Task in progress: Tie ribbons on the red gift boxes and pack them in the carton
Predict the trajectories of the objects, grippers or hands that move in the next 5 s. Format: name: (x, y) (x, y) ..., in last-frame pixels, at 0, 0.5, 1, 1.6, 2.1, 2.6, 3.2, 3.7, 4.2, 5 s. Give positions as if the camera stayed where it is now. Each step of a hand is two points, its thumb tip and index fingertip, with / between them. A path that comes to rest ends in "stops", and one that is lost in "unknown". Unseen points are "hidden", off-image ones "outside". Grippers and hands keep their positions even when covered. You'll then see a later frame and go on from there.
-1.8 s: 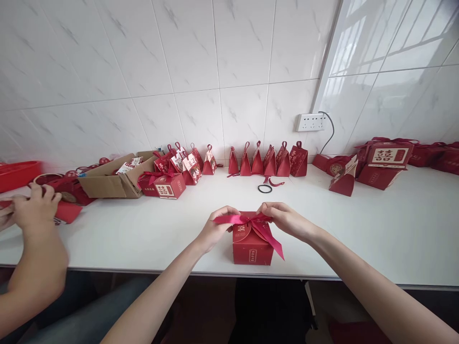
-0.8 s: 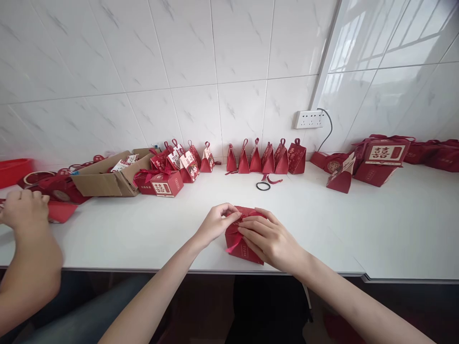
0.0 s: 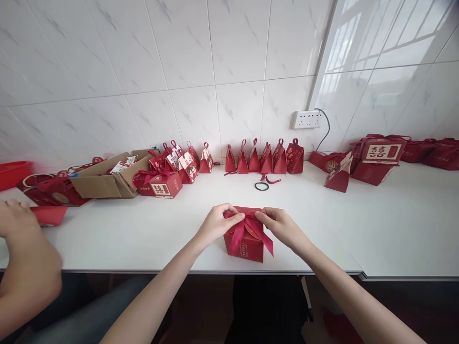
red gift box with ribbon bow: (245, 235) (249, 233) (252, 233) (249, 233) (251, 227) (248, 195) (248, 195) (247, 196) (244, 194) (252, 198)
left hand: (244, 214)/(239, 219) (238, 210)/(236, 213) (242, 213)/(235, 214) (235, 217)/(236, 209) (248, 215)/(244, 209) (249, 194)/(237, 180) (251, 197)/(237, 183) (251, 195)/(236, 185) (248, 193)/(233, 185) (243, 195)/(244, 192)
right hand: (253, 212)/(264, 226) (260, 211)/(271, 227) (262, 213)/(268, 224) (264, 215)/(264, 229) (257, 246)/(260, 199) (253, 212)/(256, 178) (259, 190)/(262, 195) (266, 182)/(268, 193) (258, 207)/(266, 214) (260, 214)/(258, 184)

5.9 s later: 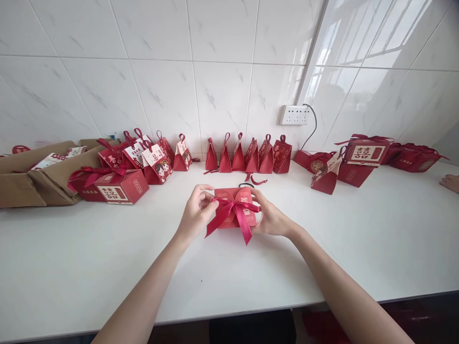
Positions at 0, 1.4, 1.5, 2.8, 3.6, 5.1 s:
red gift box with ribbon bow: (235, 207) (239, 200) (238, 200) (235, 200) (237, 200) outside
left hand: (219, 202)/(215, 195) (235, 221)/(236, 225) (236, 222)/(238, 226) (245, 234)/(255, 237) (201, 199)/(202, 197) unknown
right hand: (244, 230)/(239, 191) (243, 219)/(252, 178) (243, 219)/(252, 178) (239, 224)/(254, 181) (240, 222)/(254, 178) unknown

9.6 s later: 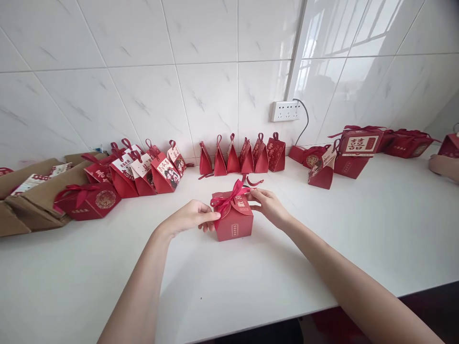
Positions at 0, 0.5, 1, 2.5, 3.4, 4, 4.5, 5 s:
red gift box with ribbon bow: (232, 216) (235, 214) (232, 216) (229, 230) (233, 231) (240, 234) stops
left hand: (223, 213)/(216, 225) (206, 212)/(195, 218) (155, 190)/(151, 203) (214, 212)/(207, 224) (216, 219)/(206, 227) (219, 221)/(215, 218) (224, 214)/(220, 218) (247, 201)/(241, 216)
right hand: (248, 188)/(244, 197) (249, 183)/(251, 191) (294, 169)/(300, 176) (246, 200)/(258, 211) (258, 216)/(263, 223) (236, 206)/(228, 210) (241, 203)/(243, 207) (257, 190)/(260, 190)

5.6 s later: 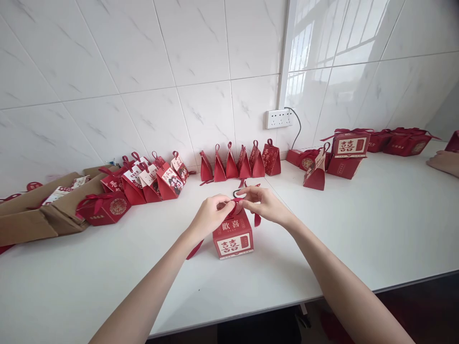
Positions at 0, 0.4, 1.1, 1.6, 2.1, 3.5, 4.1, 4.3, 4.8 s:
left hand: (235, 202)/(235, 214) (234, 203)/(232, 214) (232, 203)/(230, 207) (227, 203)/(226, 205) (217, 226)/(215, 229) (228, 200)/(225, 203) (225, 210)/(224, 219) (232, 210)/(229, 217) (228, 207)/(220, 216)
right hand: (238, 204)/(236, 199) (260, 178)/(263, 182) (237, 206)/(237, 210) (228, 209)/(231, 211) (228, 213)/(231, 216) (225, 213)/(223, 219) (228, 209)/(230, 214) (231, 208)/(232, 213) (231, 209)/(234, 210)

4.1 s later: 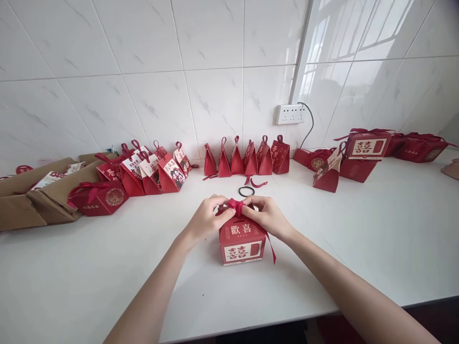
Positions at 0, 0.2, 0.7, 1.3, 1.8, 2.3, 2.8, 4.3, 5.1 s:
left hand: (235, 208)/(234, 217) (243, 208)/(238, 215) (239, 205)/(230, 214) (238, 206)/(228, 215) (228, 223)/(219, 229) (231, 219)/(223, 229) (233, 219)/(228, 226) (233, 222)/(220, 234) (231, 221)/(224, 228)
right hand: (239, 206)/(239, 213) (242, 205)/(242, 211) (241, 206)/(244, 208) (244, 216)/(247, 219) (257, 218)/(257, 225) (256, 213)/(273, 229) (250, 215)/(251, 221) (264, 231)/(268, 226) (277, 232)/(283, 225)

